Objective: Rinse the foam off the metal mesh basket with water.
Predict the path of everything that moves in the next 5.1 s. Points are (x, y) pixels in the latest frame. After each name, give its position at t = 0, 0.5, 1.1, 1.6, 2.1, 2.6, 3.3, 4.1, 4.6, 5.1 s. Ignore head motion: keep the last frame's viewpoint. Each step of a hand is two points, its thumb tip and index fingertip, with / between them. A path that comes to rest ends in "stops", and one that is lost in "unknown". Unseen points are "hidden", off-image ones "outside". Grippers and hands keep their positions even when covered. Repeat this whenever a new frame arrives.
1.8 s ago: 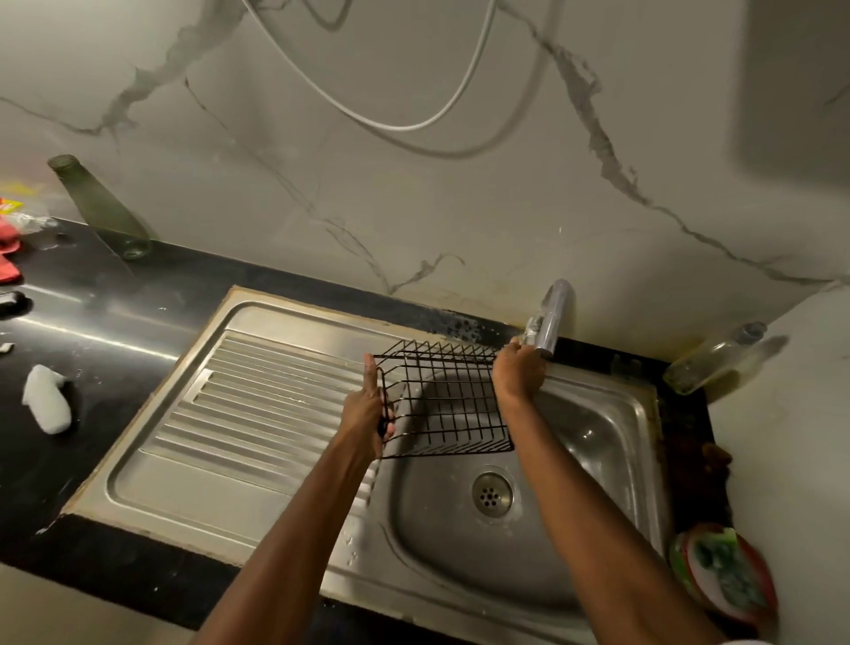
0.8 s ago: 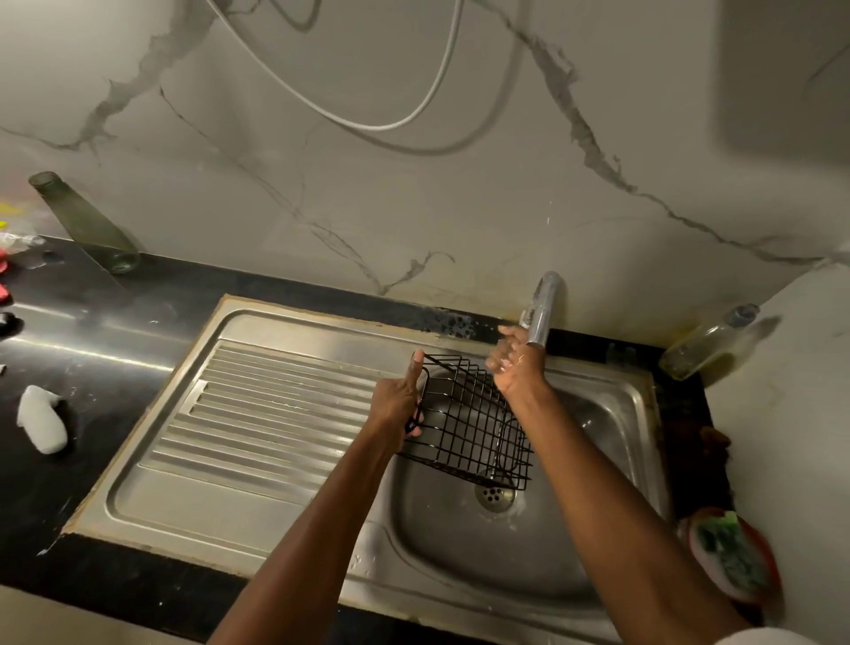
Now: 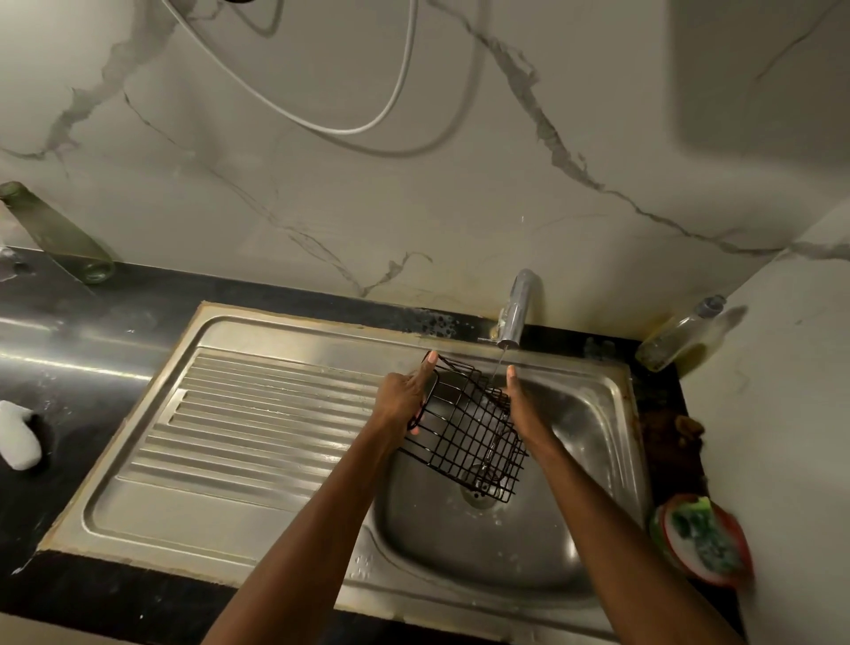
black wire mesh basket: (465, 427) (469, 417) (520, 415) (545, 440) (547, 422) (554, 426) (566, 425) (558, 432) (569, 434) (578, 428)
left hand: (434, 352)/(431, 396) (454, 348)/(441, 387) (457, 342)/(465, 383) (493, 360)/(495, 398) (482, 365)/(484, 400) (494, 360)/(505, 391) (508, 369)/(510, 384) (520, 370)/(526, 385) (516, 351)/(524, 376) (520, 343)/(529, 376)
right hand: (513, 362)/(500, 381) (512, 367)/(495, 366) (491, 368)/(514, 356) (537, 374)/(565, 400) (640, 371)/(608, 388) (651, 404)/(633, 417) (666, 393)/(637, 400) (668, 396)/(654, 407) (671, 394)/(659, 410) (702, 408)/(688, 422)

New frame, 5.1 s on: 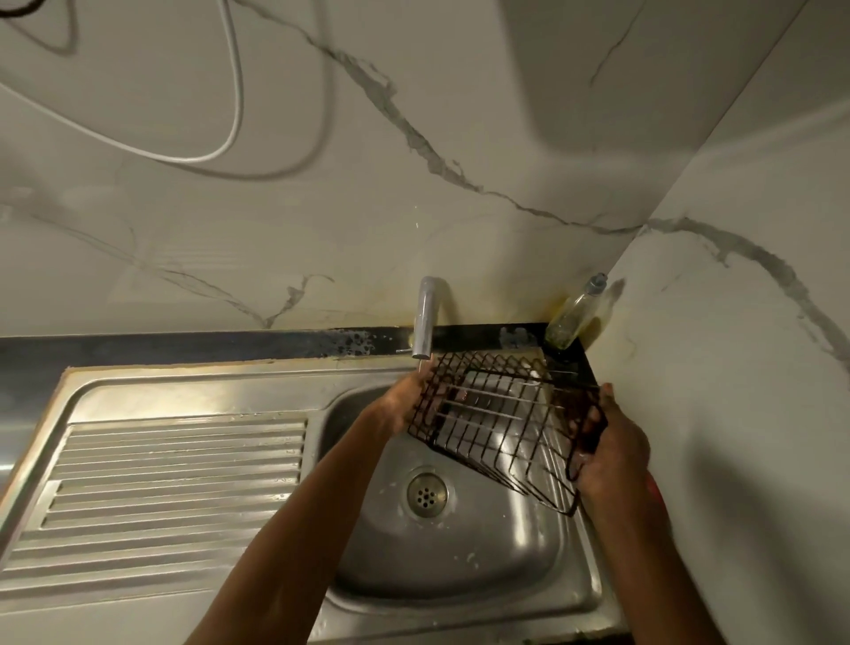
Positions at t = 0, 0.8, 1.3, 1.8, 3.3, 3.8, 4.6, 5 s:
black wire mesh basket: (499, 426) (390, 439) (354, 435) (347, 425) (462, 423) (470, 429) (344, 440) (394, 442)
left hand: (432, 353)/(449, 382) (304, 412)/(318, 438) (260, 404)/(265, 442) (251, 396)/(257, 437) (396, 359)/(409, 386) (417, 358)/(420, 382) (257, 402)/(277, 408) (299, 397)/(333, 418)
right hand: (598, 385)/(590, 400) (451, 380)/(441, 400) (394, 380)/(392, 380) (413, 367)/(401, 372) (527, 373)/(523, 373) (534, 389)/(529, 376) (385, 348)/(384, 357) (452, 372)/(455, 393)

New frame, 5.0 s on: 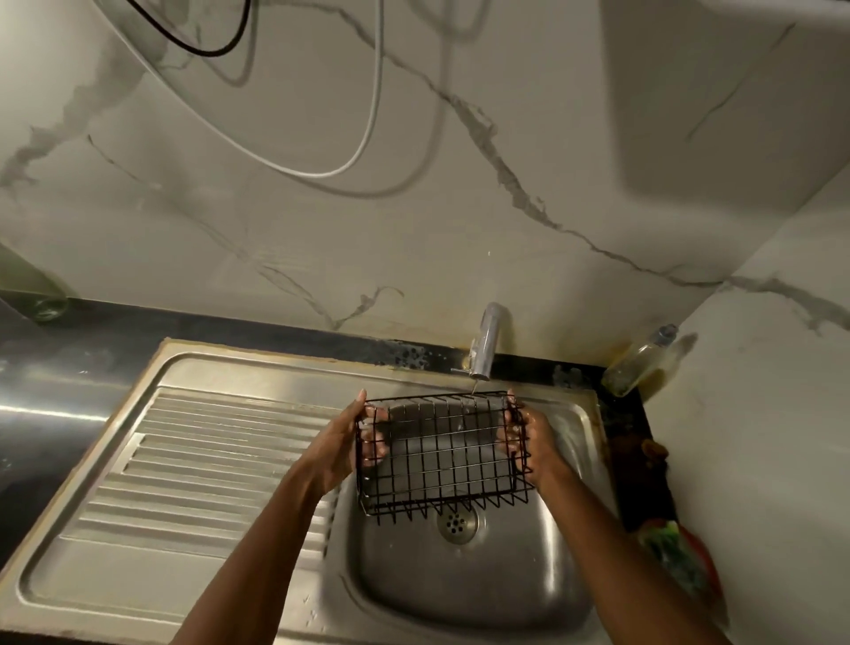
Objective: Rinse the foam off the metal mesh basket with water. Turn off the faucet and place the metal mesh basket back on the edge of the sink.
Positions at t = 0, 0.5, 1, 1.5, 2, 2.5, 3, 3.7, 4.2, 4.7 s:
black wire mesh basket: (442, 453) (398, 452) (392, 446) (428, 448) (477, 475) (471, 533) (477, 501) (484, 511) (475, 529) (478, 536)
chrome faucet handle: (461, 370) (469, 363) (472, 352) (469, 366) stops
left hand: (363, 394)/(389, 420) (311, 411)/(311, 447) (305, 410)/(304, 449) (348, 408)/(348, 441) (401, 425)/(428, 458) (388, 474)/(405, 485) (380, 466)/(405, 484) (390, 472)/(408, 484) (392, 496)/(408, 516) (392, 511)/(406, 493)
right hand: (507, 397)/(508, 418) (459, 374)/(455, 373) (453, 374)/(449, 368) (501, 403)/(486, 410) (547, 453)/(537, 472) (559, 507)/(547, 512) (573, 501)/(554, 494) (571, 509)/(559, 508) (567, 524)/(553, 529) (568, 535)/(555, 539)

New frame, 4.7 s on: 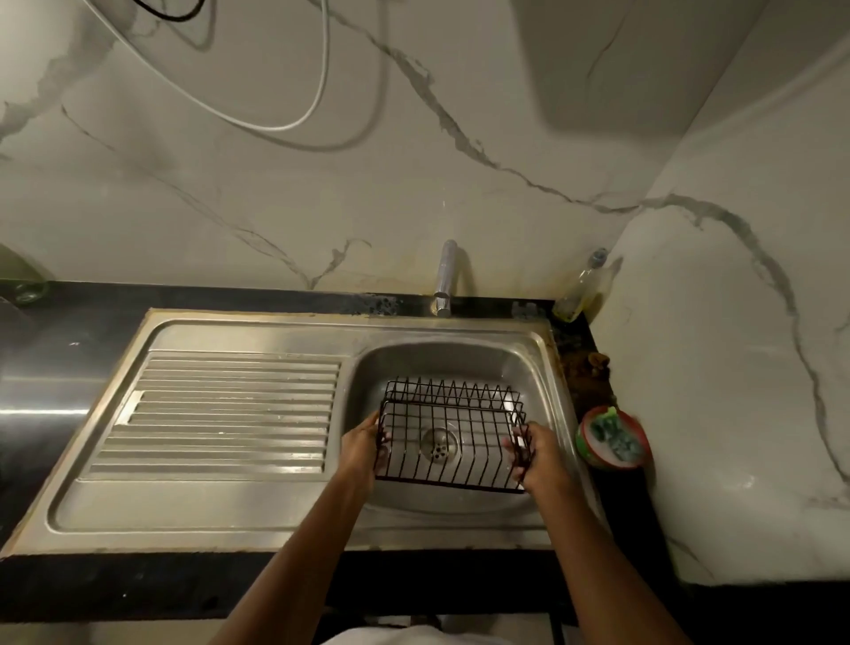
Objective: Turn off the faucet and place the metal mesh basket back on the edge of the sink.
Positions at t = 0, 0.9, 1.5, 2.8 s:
black wire mesh basket: (452, 435) (453, 428) (376, 397) (251, 406)
left hand: (377, 422)/(387, 408) (367, 449)/(386, 444) (316, 452)/(320, 464) (247, 475)/(251, 481)
right hand: (526, 426)/(516, 431) (526, 413)/(513, 412) (433, 340)/(423, 346) (278, 332)/(262, 347)

